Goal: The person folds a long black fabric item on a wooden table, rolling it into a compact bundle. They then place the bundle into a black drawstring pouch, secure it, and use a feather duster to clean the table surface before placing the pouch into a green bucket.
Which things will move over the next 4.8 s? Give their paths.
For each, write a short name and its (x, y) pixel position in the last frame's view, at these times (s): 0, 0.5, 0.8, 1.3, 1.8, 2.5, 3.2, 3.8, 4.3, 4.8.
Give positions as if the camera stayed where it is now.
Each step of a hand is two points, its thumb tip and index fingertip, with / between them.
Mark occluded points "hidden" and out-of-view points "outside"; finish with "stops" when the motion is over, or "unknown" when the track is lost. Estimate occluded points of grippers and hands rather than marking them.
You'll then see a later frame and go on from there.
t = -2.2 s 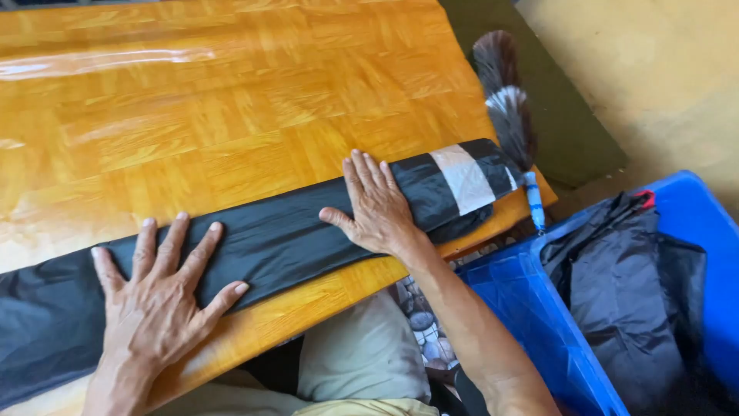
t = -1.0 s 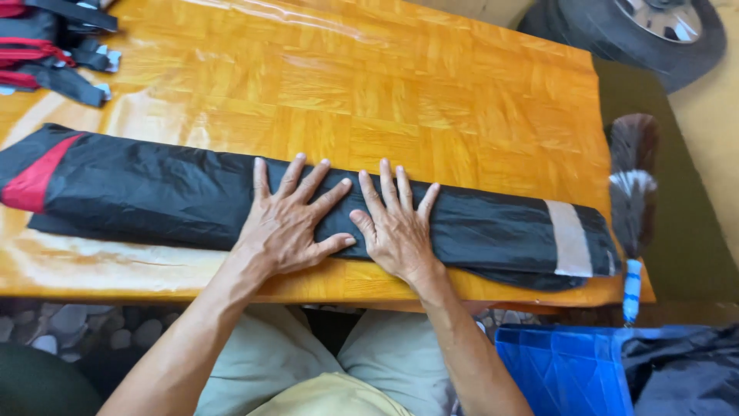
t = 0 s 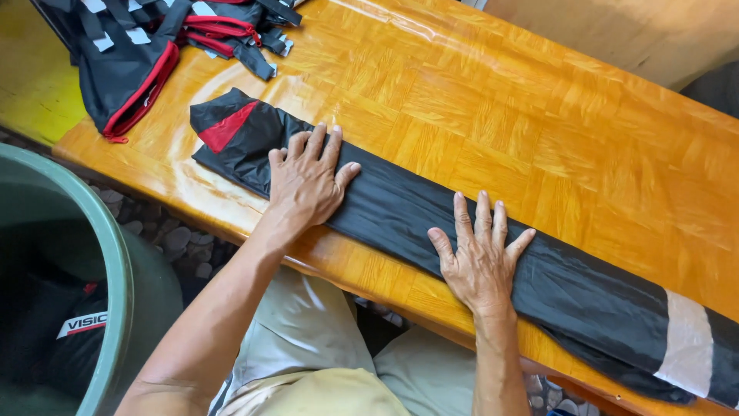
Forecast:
long black fabric with red patch and silver stripe: (416, 220) (423, 223) (421, 222) (431, 227) (432, 225) (391, 191) (431, 210) (435, 217) (452, 224) (479, 233)
left hand: (359, 163)/(341, 129) (364, 169)/(324, 119) (337, 156)/(318, 115) (344, 156)/(297, 102) (339, 159)/(289, 104) (370, 169)/(358, 112) (406, 178)/(397, 134) (316, 135)/(264, 87) (493, 235)/(503, 172) (609, 324)/(650, 270)
right hand: (433, 231)/(457, 198) (433, 232)/(460, 196) (433, 234)/(462, 195) (435, 234)/(461, 195) (432, 235)/(459, 195) (422, 212)/(450, 174) (585, 253)/(619, 235) (583, 249)/(619, 233) (592, 257)/(630, 241) (632, 278)/(672, 254)

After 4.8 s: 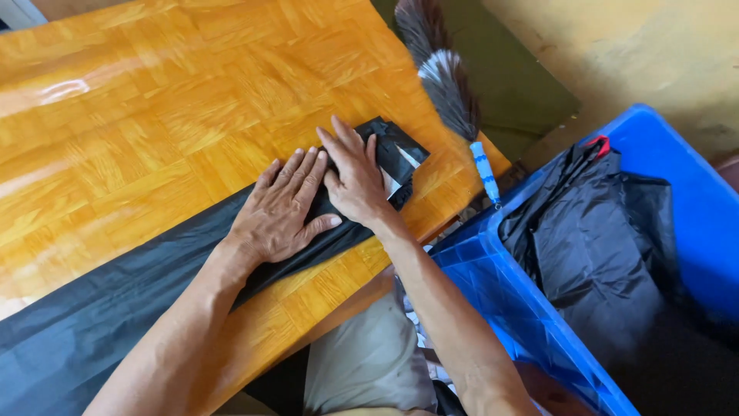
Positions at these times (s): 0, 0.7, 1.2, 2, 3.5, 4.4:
long black fabric with red patch and silver stripe: (179, 283) (165, 282) (146, 291) (78, 342) (70, 343) (60, 357)
left hand: (340, 226)/(322, 159) (332, 221)/(323, 164) (325, 224)/(331, 176) (292, 190)/(282, 129) (262, 175)/(272, 150) (75, 345)/outside
right hand: (329, 168)/(325, 128) (392, 177)/(401, 176) (329, 184)/(367, 151) (364, 213)/(322, 181) (273, 216)/(272, 167) (268, 217)/(266, 172)

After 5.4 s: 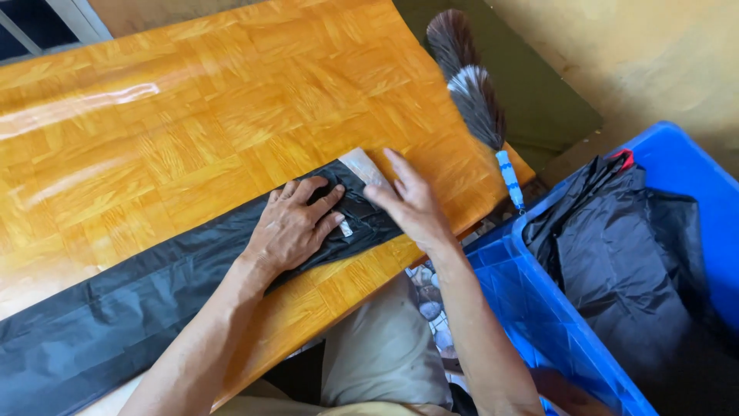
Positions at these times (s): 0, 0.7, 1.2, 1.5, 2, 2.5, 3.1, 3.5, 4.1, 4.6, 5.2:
long black fabric with red patch and silver stripe: (156, 303) (137, 305) (150, 305) (128, 310) (131, 307) (137, 302) (123, 312) (115, 319) (119, 323) (113, 327) (66, 351)
left hand: (338, 217)/(342, 187) (342, 227)/(346, 190) (342, 224)/(346, 191) (340, 222)/(345, 190) (338, 217)/(338, 190) (342, 222)/(346, 190) (330, 228)/(335, 186) (308, 211)/(312, 196) (322, 246)/(312, 199) (320, 245)/(309, 225) (240, 200)/(260, 204)
right hand: (366, 194)/(385, 146) (352, 205)/(372, 171) (366, 227)/(365, 200) (357, 186)/(355, 161) (334, 188)/(334, 159) (354, 178)/(377, 145) (340, 196)/(354, 185) (353, 201)/(378, 181) (361, 203)/(377, 187) (354, 207)/(369, 190) (294, 239)/(292, 223)

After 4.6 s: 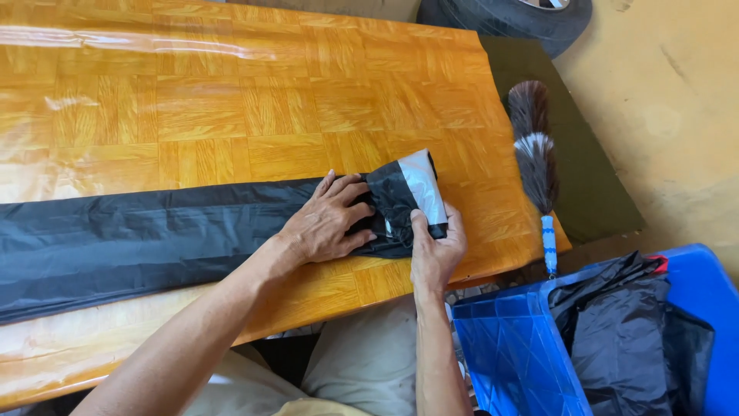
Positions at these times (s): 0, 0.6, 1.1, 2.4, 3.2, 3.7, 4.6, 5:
long black fabric with red patch and silver stripe: (179, 239) (145, 242) (135, 243) (142, 240) (112, 251) (117, 246) stops
left hand: (372, 236)/(366, 215) (328, 170)/(337, 181) (338, 190)/(336, 171) (330, 192)/(333, 165) (308, 224)/(310, 174) (313, 231)/(309, 187) (318, 240)/(311, 186) (317, 240)/(319, 195)
right hand: (414, 212)/(432, 203) (365, 218)/(372, 203) (351, 247)/(362, 200) (333, 191)/(347, 165) (325, 197)/(342, 167) (334, 197)/(351, 163) (354, 148)/(345, 137) (341, 146)/(345, 154)

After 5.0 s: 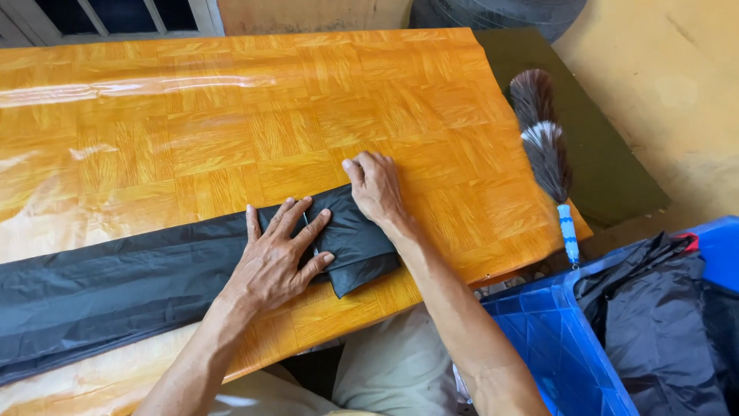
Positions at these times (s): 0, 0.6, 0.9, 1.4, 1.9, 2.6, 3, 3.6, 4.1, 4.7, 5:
long black fabric with red patch and silver stripe: (150, 283) (164, 277) (163, 275) (141, 287) (214, 256) (248, 248) (249, 247) (220, 253) (232, 256) (229, 251) (221, 254)
left hand: (332, 258)/(330, 213) (327, 257)/(325, 210) (327, 256)/(325, 211) (326, 260)/(323, 210) (379, 246)/(366, 185) (231, 244)/(160, 204) (286, 242)/(245, 193) (367, 226)/(378, 192) (385, 228)/(378, 195) (383, 231)/(386, 194) (380, 228)/(386, 194)
right hand: (347, 162)/(352, 169) (316, 226)/(334, 193) (315, 225)/(337, 192) (318, 226)/(321, 191) (373, 206)/(377, 179) (371, 203)/(381, 174) (372, 206)/(381, 174) (373, 206)/(380, 176) (394, 195)/(408, 176) (387, 201)/(409, 174) (386, 224)/(411, 188)

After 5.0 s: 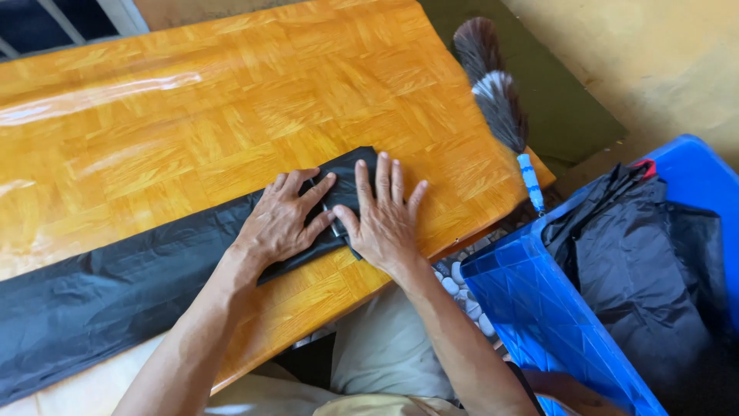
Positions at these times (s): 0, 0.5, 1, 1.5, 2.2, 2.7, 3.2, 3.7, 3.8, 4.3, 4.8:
long black fabric with red patch and silver stripe: (162, 275) (159, 278) (138, 286) (120, 292) (98, 303) (117, 292) (127, 298) (161, 258) (152, 258) stops
left hand: (332, 214)/(334, 177) (333, 213)/(333, 177) (325, 218)/(319, 182) (284, 189)/(288, 155) (259, 171)/(243, 133) (225, 197)/(221, 174) (227, 250)/(201, 210) (270, 223)/(251, 183) (271, 224)/(254, 182) (278, 225)/(263, 182) (292, 227)/(259, 184)
right hand: (337, 208)/(357, 165) (361, 233)/(372, 196) (375, 192)/(394, 169) (316, 232)/(338, 192) (251, 186)/(253, 152) (234, 210)/(235, 178) (228, 217)/(229, 189) (268, 194)/(260, 166) (271, 193)/(261, 163) (312, 179)/(314, 157) (273, 197)/(276, 163)

